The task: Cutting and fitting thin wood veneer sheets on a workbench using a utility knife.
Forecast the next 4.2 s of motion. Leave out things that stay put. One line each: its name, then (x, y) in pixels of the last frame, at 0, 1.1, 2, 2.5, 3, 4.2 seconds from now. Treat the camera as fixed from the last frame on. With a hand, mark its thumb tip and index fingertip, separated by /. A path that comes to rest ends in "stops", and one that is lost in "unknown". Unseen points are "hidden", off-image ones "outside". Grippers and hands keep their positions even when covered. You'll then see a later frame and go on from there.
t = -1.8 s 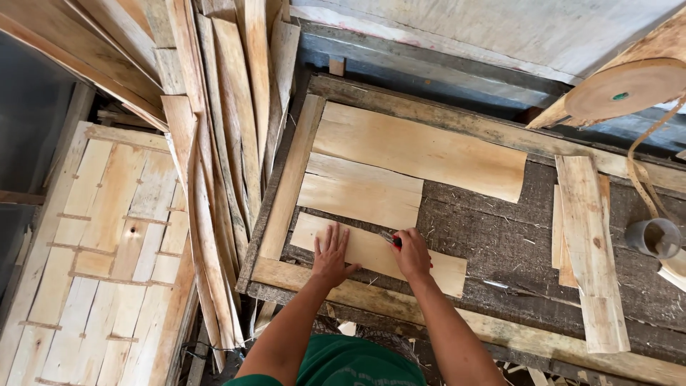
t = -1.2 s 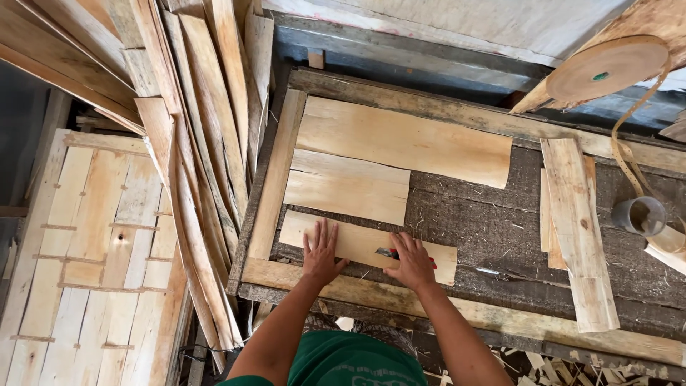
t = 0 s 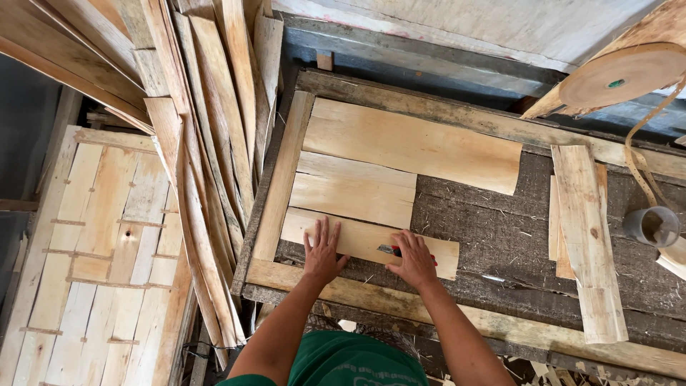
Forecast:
red utility knife: (397, 251) (414, 250) (412, 247) (411, 251) (471, 251) (468, 260)
right hand: (387, 269)/(395, 234) (402, 270)/(417, 230) (397, 265)/(414, 228) (400, 268)/(415, 231) (462, 253)/(472, 245) (457, 254)/(464, 251)

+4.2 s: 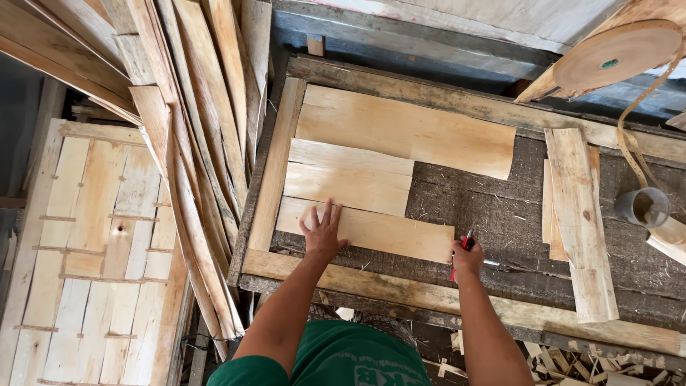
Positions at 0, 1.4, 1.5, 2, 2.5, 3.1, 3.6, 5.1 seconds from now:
red utility knife: (464, 247) (363, 214) (357, 211) (357, 214) (357, 215) (358, 208) (423, 218) (467, 249)
long pale curled veneer strip: (364, 231) (369, 231) (371, 231) (378, 233) (378, 232) (378, 235) (374, 233) (368, 232)
left hand: (350, 245)/(339, 203) (345, 242)/(340, 203) (343, 240)/(338, 202) (311, 221)/(296, 195) (317, 226)/(293, 186) stops
right hand: (453, 241)/(460, 238) (362, 221)/(361, 207) (354, 219)/(354, 201) (355, 220)/(357, 200) (354, 220)/(356, 200) (354, 214)/(357, 197) (415, 217)/(421, 210) (460, 247)/(468, 242)

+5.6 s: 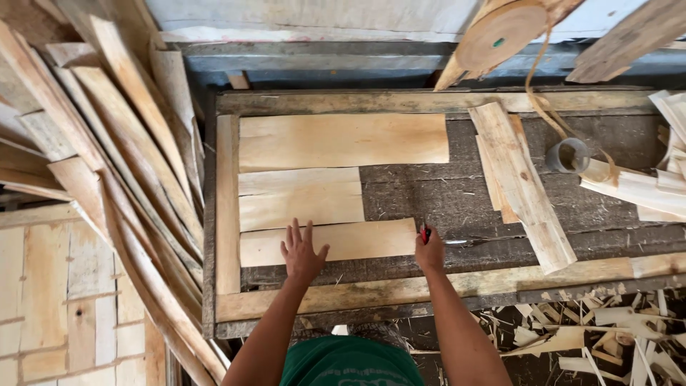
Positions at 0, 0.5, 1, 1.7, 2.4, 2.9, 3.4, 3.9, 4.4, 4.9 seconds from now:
red utility knife: (424, 234) (462, 237) (497, 243) (486, 244) (521, 247) (511, 254) (534, 242) (529, 240) (531, 246) (525, 246)
veneer piece with dark knot: (510, 163) (510, 163) (510, 163) (510, 163) (510, 163) (501, 173) (463, 173) (464, 181) stops
orange-stained veneer piece: (510, 169) (510, 169) (510, 169) (510, 169) (510, 169) (510, 169) (517, 176) (521, 173) (478, 209) (469, 210)
left hand: (327, 246)/(308, 220) (378, 250)/(368, 222) (407, 244)/(394, 217) (409, 250)/(395, 216) (444, 227)/(431, 214) (490, 218)/(491, 220) (456, 221)/(453, 224) (455, 228)/(436, 221) (451, 209)/(442, 212) (441, 214)/(438, 220)
right hand: (419, 233)/(425, 226) (451, 231)/(453, 226) (490, 237)/(494, 233) (479, 239)/(486, 235) (523, 231)/(518, 234) (507, 238)/(504, 239) (532, 224)/(526, 227) (533, 223)/(533, 224) (530, 230)/(523, 228) (513, 236)/(513, 237)

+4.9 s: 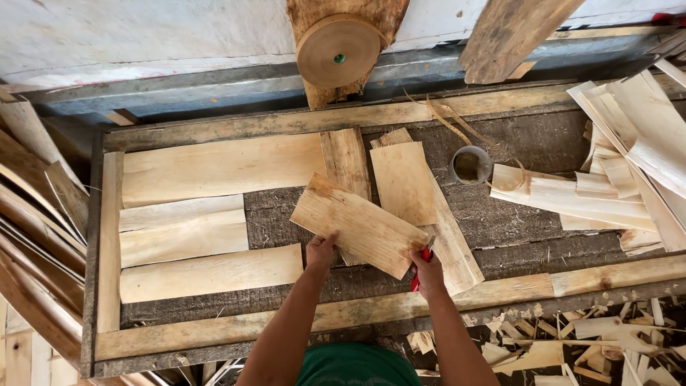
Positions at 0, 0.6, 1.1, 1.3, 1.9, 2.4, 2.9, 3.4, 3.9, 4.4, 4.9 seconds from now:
red utility knife: (423, 261) (413, 253) (360, 252) (335, 246) (333, 253) (322, 267) (342, 263) (401, 262) (336, 243) (329, 247) (293, 277)
long pale curled veneer strip: (211, 273) (211, 273) (211, 273) (211, 273) (223, 281) (224, 282) (227, 266) (329, 194) (313, 192) stops
orange-stained veneer piece: (360, 225) (343, 227) (295, 226) (267, 225) (257, 216) (257, 216) (257, 216) (257, 216) (257, 216) (251, 219) (191, 290)
left hand: (336, 231)/(337, 237) (306, 231)/(308, 234) (264, 263)/(264, 260) (242, 277)/(243, 273) (221, 298)/(217, 285) (224, 298)/(215, 280) (228, 291)/(215, 267) (266, 290)/(257, 267) (265, 293)/(259, 273) (250, 283)/(244, 267) (228, 293)/(208, 271)
right hand: (411, 250)/(413, 251) (403, 240)/(402, 240) (350, 236)/(351, 239) (324, 233)/(326, 235) (323, 244)/(326, 246) (311, 256)/(319, 258) (330, 254)/(333, 251) (401, 245)/(407, 241) (326, 240)/(337, 232) (316, 237)/(317, 241) (278, 276)/(281, 277)

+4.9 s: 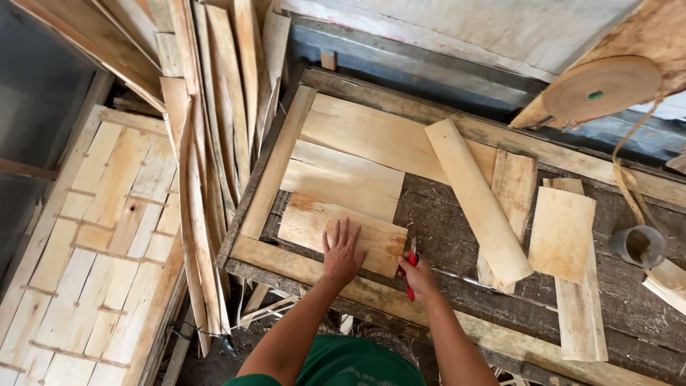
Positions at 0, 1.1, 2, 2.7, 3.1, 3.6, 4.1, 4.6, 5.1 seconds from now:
red utility knife: (412, 264) (392, 264) (393, 262) (393, 259) (391, 259) (396, 261) (398, 265) (483, 279) (532, 290)
orange-stained veneer piece: (343, 234) (323, 235) (324, 234) (324, 236) (323, 236) (322, 235) (329, 238) (449, 209) (509, 218)
left hand: (366, 251)/(358, 224) (341, 254)/(330, 225) (341, 255)/(330, 225) (342, 253)/(331, 226) (341, 255)/(331, 227) (344, 253)/(332, 226) (348, 251)/(337, 226) (408, 259)/(404, 232) (446, 269)/(442, 245)
right hand: (399, 257)/(399, 259) (381, 257)/(383, 258) (381, 258)/(384, 257) (380, 259)/(386, 266) (378, 259)/(387, 266) (385, 256)/(387, 257) (386, 258)/(388, 259) (478, 265)/(476, 264) (530, 278)/(526, 280)

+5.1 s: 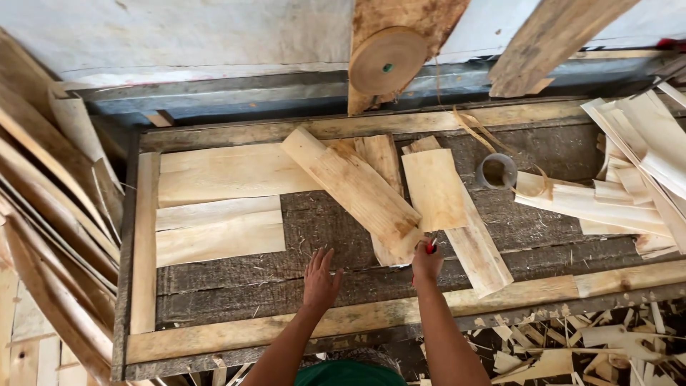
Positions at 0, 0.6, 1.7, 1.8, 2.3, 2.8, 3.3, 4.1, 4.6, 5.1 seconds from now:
red utility knife: (429, 250) (459, 251) (478, 257) (475, 267) (495, 273) (452, 277) (371, 285) (338, 256) (304, 256) (305, 249)
long dark-streaked veneer strip: (469, 240) (469, 240) (446, 237) (445, 236) (479, 213) (458, 209) (338, 234) (274, 265) (250, 287) (258, 283)
left hand: (341, 270)/(330, 249) (358, 265)/(349, 248) (393, 273)/(389, 265) (395, 272)/(392, 267) (417, 274)/(410, 268) (386, 256)/(382, 251) (315, 271)/(318, 271) (264, 281)/(252, 281) (256, 291)/(227, 271) (254, 279)/(233, 256)
right hand: (422, 240)/(421, 243) (456, 243)/(456, 243) (470, 252)/(477, 254) (462, 254)/(466, 268) (485, 261)/(482, 269) (447, 263)/(442, 265) (356, 278)/(357, 278) (327, 262)/(327, 251) (300, 262)/(297, 254) (300, 254)/(296, 246)

